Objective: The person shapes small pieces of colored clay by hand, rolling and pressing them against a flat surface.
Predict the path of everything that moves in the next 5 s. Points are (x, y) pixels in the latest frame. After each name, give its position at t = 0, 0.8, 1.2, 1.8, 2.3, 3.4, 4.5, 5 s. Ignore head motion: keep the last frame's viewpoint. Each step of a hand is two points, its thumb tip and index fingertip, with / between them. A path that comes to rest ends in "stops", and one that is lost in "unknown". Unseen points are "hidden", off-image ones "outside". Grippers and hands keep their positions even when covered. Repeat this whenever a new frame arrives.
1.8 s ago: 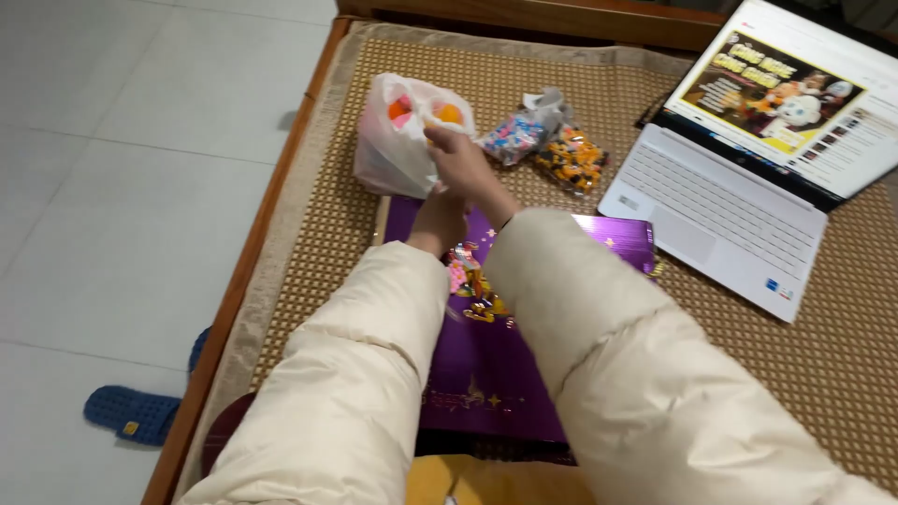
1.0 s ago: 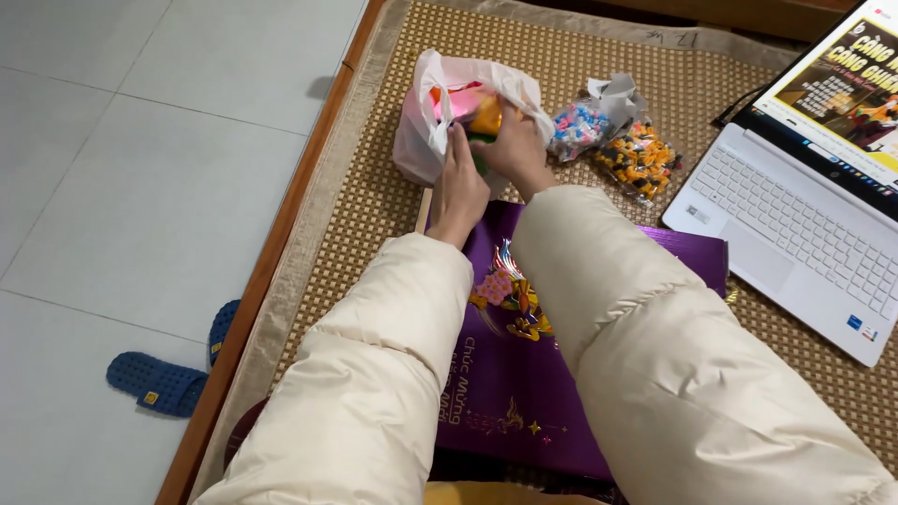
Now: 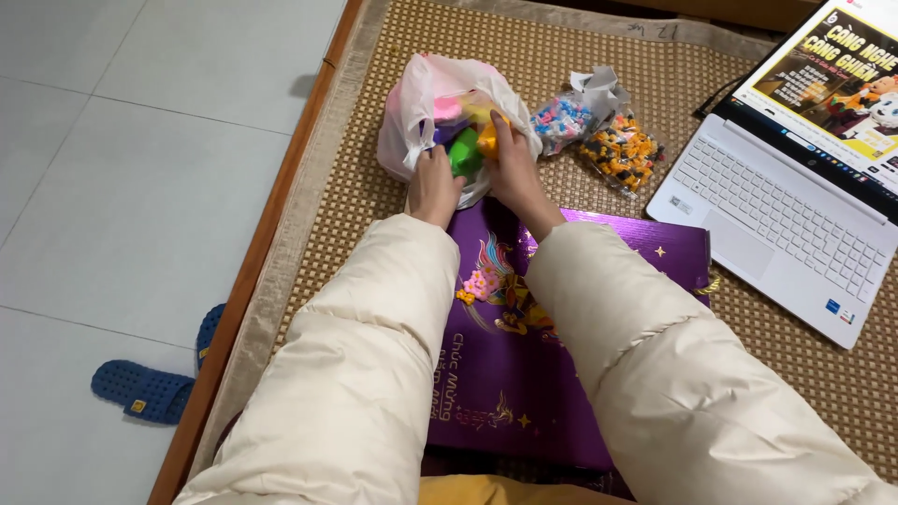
yellow-orange clay packet: (487, 140) (491, 135) hidden hidden hidden hidden (504, 165) (504, 165)
left hand: (461, 182)/(443, 159) (439, 162)/(430, 119) (456, 180)/(415, 126) (450, 182)/(412, 145) (441, 180)/(393, 156) (425, 167)/(426, 162) (466, 174)/(474, 174) (464, 170)/(477, 158)
right hand: (487, 162)/(493, 110) (486, 160)/(495, 109) (471, 139)/(477, 122) (488, 142)/(498, 146) (489, 152)/(499, 148) (471, 175)/(474, 142) (494, 165)/(506, 149) (497, 180)/(508, 168)

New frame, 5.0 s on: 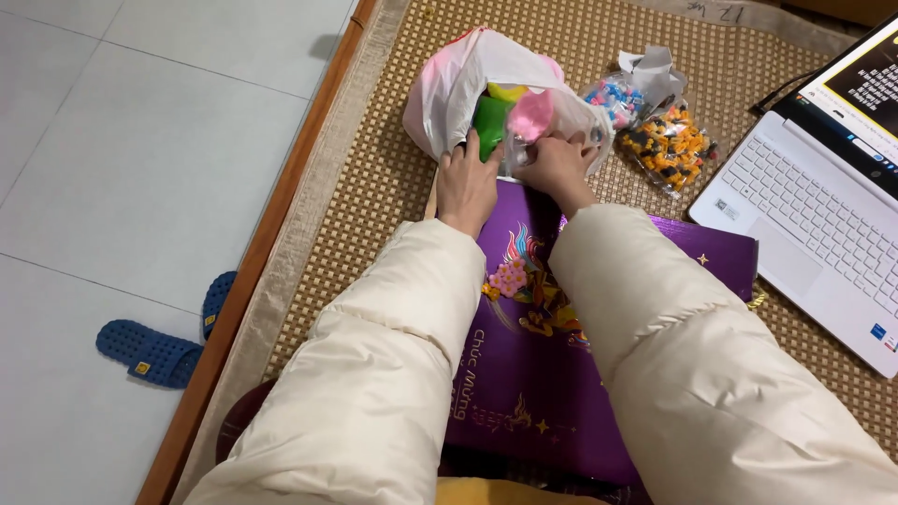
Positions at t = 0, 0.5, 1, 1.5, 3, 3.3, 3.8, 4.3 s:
white plastic bag of colored clay: (494, 104) (491, 109) (493, 111) (494, 111) (499, 112) (505, 119) (495, 126) (483, 112)
white clay in clear packet: hidden (554, 144) (604, 285) stops
yellow-orange clay packet: (563, 162) (563, 162) (563, 162) (563, 162) (563, 162) (563, 162) (551, 167) (543, 158)
left hand: (488, 161)/(502, 150) (484, 173)/(496, 129) (485, 178)/(475, 130) (478, 151)/(462, 119) (456, 139)/(477, 77) (467, 167)/(506, 115) (449, 146)/(469, 77) (521, 152)/(520, 136)
right hand: (520, 173)/(532, 161) (545, 164)/(573, 153) (618, 294)/(617, 254) (549, 115)/(558, 35) (535, 91)/(531, 65) (525, 110)/(526, 104) (529, 128)/(544, 148) (548, 199)/(531, 151)

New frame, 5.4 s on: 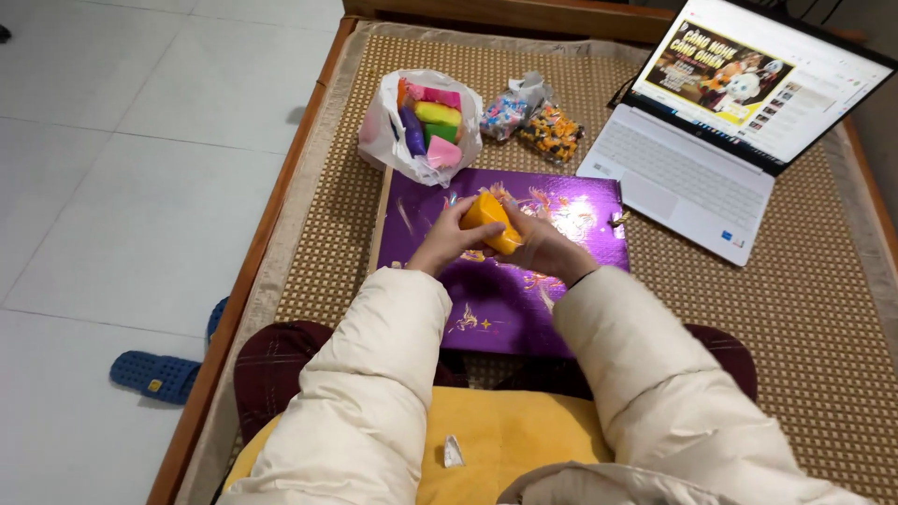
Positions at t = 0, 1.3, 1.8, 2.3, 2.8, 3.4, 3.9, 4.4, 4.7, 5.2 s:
white clay in clear packet: hidden (502, 232) (496, 233) (506, 241) (509, 237) (518, 234) (528, 225) (521, 233) stops
yellow-orange clay packet: (491, 223) (491, 293) stops
left hand: (500, 227)/(487, 199) (520, 231)/(501, 235) (517, 237)/(501, 234) (504, 251)/(504, 262) (500, 240)/(508, 240) (525, 247)/(526, 239) (529, 245)/(526, 235) (520, 244)/(521, 239) (521, 246)/(523, 241) (517, 250)/(522, 246)
right hand: (502, 195)/(485, 220) (494, 258)/(505, 237) (501, 251)/(508, 229) (507, 245)/(515, 242) (503, 234)/(518, 235) (522, 230)/(521, 239) (528, 227)/(520, 238) (525, 226)/(515, 240) (521, 236)/(511, 247) (522, 241)/(517, 250)

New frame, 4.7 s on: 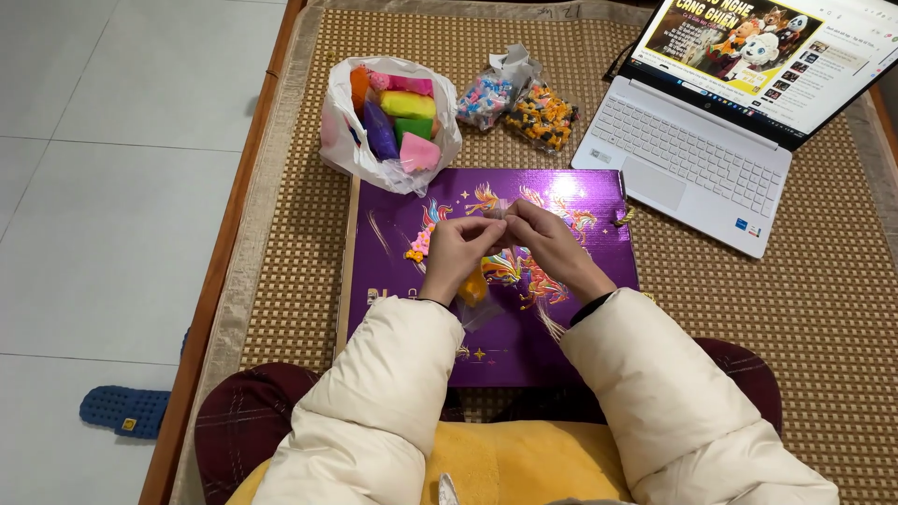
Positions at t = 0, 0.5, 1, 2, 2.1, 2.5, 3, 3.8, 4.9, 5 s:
left hand: (506, 228)/(508, 221) (501, 235)/(507, 228) (495, 229)/(501, 224) (504, 242)/(506, 247) (503, 243)/(504, 248) (498, 242)/(499, 248) (501, 229)/(506, 244) (503, 228)/(498, 243) (490, 220)/(496, 223) (491, 223)/(494, 223)
right hand: (504, 218)/(495, 231) (507, 223)/(501, 233) (498, 240)/(500, 221) (509, 245)/(506, 242) (511, 243)/(507, 242) (511, 238)/(516, 239) (510, 229)/(515, 229) (534, 214)/(530, 205) (517, 226)/(508, 216) (519, 234)/(506, 224)

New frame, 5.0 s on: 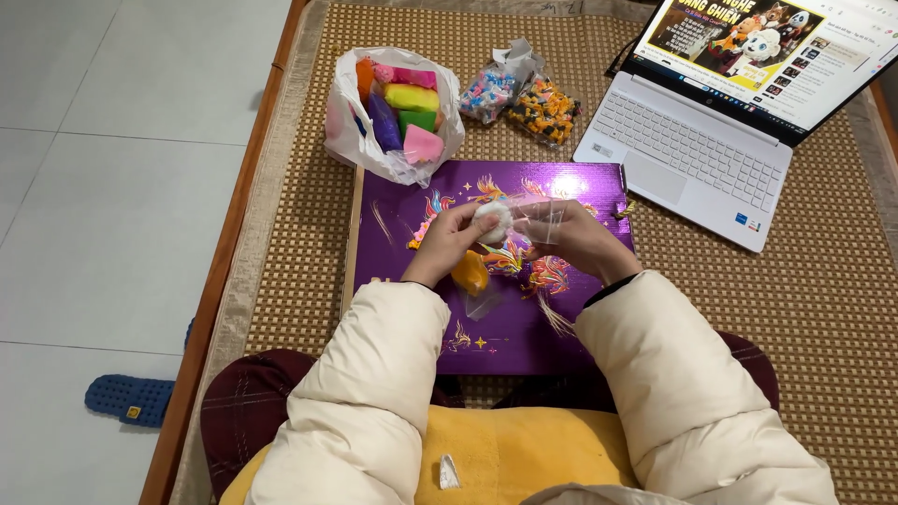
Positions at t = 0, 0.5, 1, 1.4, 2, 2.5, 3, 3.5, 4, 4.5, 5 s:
left hand: (495, 216)/(498, 216) (500, 219)/(501, 230) (500, 218)/(496, 235) (491, 207)/(490, 218) (491, 200)/(487, 204) (480, 204)/(481, 211) (487, 226)/(484, 208) (489, 223)/(485, 218) (482, 222)/(478, 220) (494, 217)/(492, 210) (496, 218)/(495, 208)
right hand: (523, 227)/(510, 217) (515, 234)/(511, 225) (509, 230)/(507, 239) (519, 233)/(520, 231) (510, 223)/(499, 231) (501, 229)/(503, 257) (509, 219)/(512, 225) (509, 223)/(510, 231) (502, 223)/(510, 225) (518, 226)/(516, 230) (524, 229)/(521, 229)

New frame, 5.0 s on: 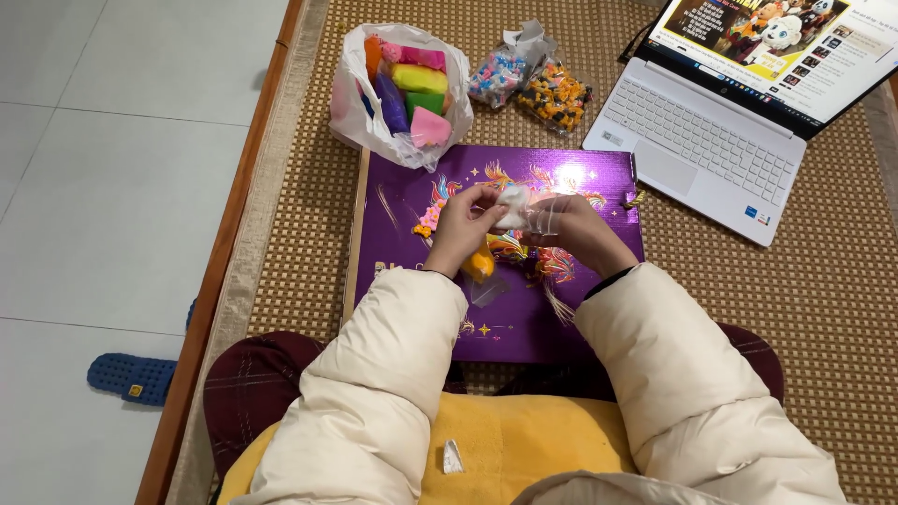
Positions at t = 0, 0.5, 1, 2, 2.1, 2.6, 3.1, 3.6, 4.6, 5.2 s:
white clay in clear packet: (512, 206) (516, 208) (513, 212) (517, 180) (516, 178) (503, 179) (508, 180) (511, 184) (497, 175) (504, 174)
left hand: (502, 207)/(501, 197) (504, 210)/(505, 196) (495, 216)/(493, 198) (508, 205)/(499, 169) (510, 202)/(497, 174) (490, 197)/(487, 184) (499, 196)/(496, 184) (503, 203)/(502, 200) (483, 186)/(484, 183) (491, 188)/(490, 184)
right hand: (530, 218)/(527, 218) (521, 222)/(523, 225) (523, 242)/(525, 241) (525, 201)/(528, 210) (525, 201)/(529, 205) (524, 209)/(519, 189) (527, 197)/(520, 188) (516, 205)/(516, 199) (512, 206)/(514, 200) (515, 198)/(518, 187)

